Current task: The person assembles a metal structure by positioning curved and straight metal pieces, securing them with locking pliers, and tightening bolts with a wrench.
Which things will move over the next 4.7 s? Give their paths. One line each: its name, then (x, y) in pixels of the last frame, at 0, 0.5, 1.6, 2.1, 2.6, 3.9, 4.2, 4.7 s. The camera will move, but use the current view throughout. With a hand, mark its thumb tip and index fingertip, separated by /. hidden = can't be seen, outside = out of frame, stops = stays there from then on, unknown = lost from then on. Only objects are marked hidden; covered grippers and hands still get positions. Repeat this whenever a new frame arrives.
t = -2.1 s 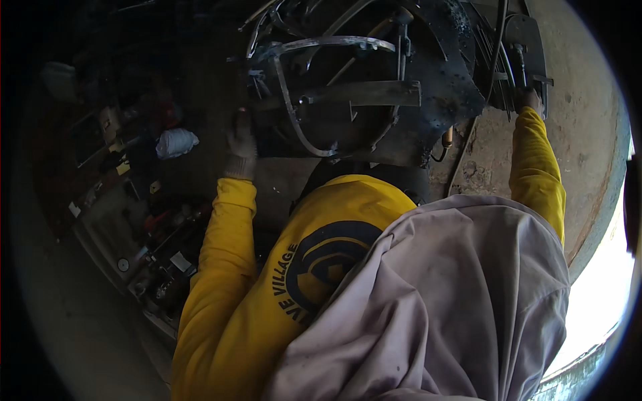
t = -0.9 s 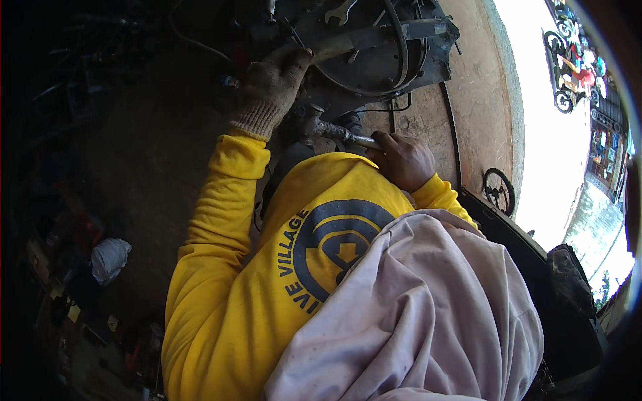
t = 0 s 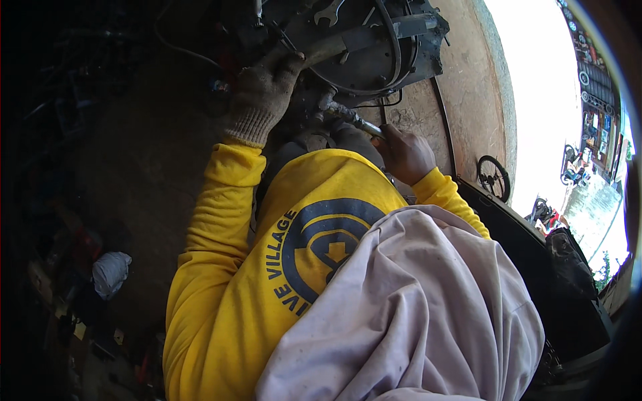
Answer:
metal-handled hammer: (353, 119) (351, 129) (406, 122) (420, 94) (433, 93) hidden hidden hidden
left hand: (302, 57)/(294, 59) (301, 57)/(291, 62) (294, 62)/(285, 65) (287, 63)/(282, 69) (285, 63)/(280, 70) (261, 74)/(240, 83) (270, 71)/(252, 78) (267, 78)/(253, 80)
right hand: (371, 153)/(381, 145) (373, 152)/(380, 144) (404, 149)/(400, 148) (426, 112)/(404, 113) (437, 108)/(415, 109) outside outside outside

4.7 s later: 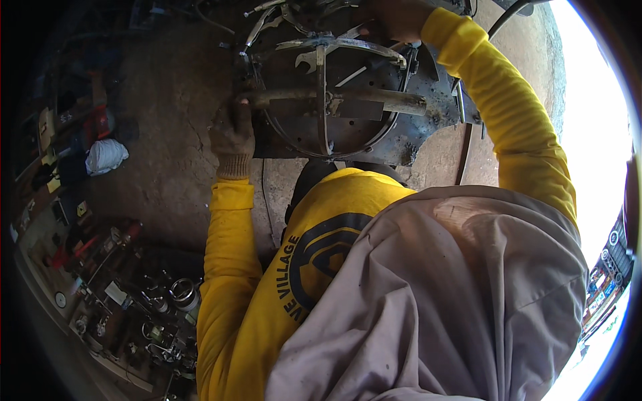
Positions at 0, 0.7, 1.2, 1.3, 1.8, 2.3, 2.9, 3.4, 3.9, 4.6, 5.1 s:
silver open-end wrench: (344, 37) (328, 58) (308, 64) (309, 66) (356, 70) (336, 55) (332, 64) (349, 42) (316, 64) (344, 55) (318, 62)
right hand: (373, 20)/(364, 15) (338, 39)/(334, 25) (296, 49)/(285, 39) (295, 50)/(286, 41) (368, 48)/(372, 45) (348, 34)/(350, 22) (341, 45)/(344, 33) (356, 22)/(366, 17) (310, 46)/(307, 31) (360, 33)/(366, 23) (311, 39)/(310, 24)

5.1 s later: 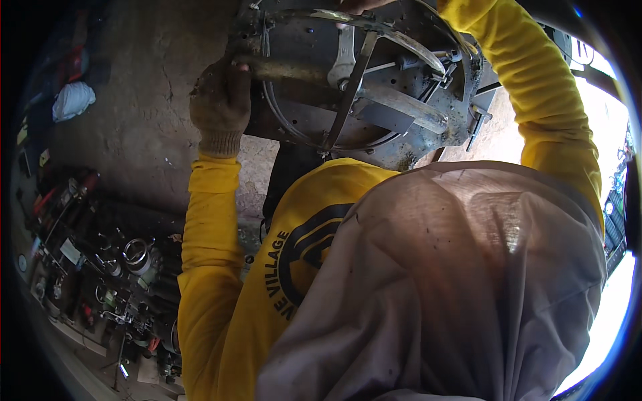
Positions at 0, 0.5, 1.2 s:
silver open-end wrench: (346, 42) (396, 64) (346, 43)
right hand: (343, 11)/outside (418, 40)/(425, 38) (342, 19)/outside

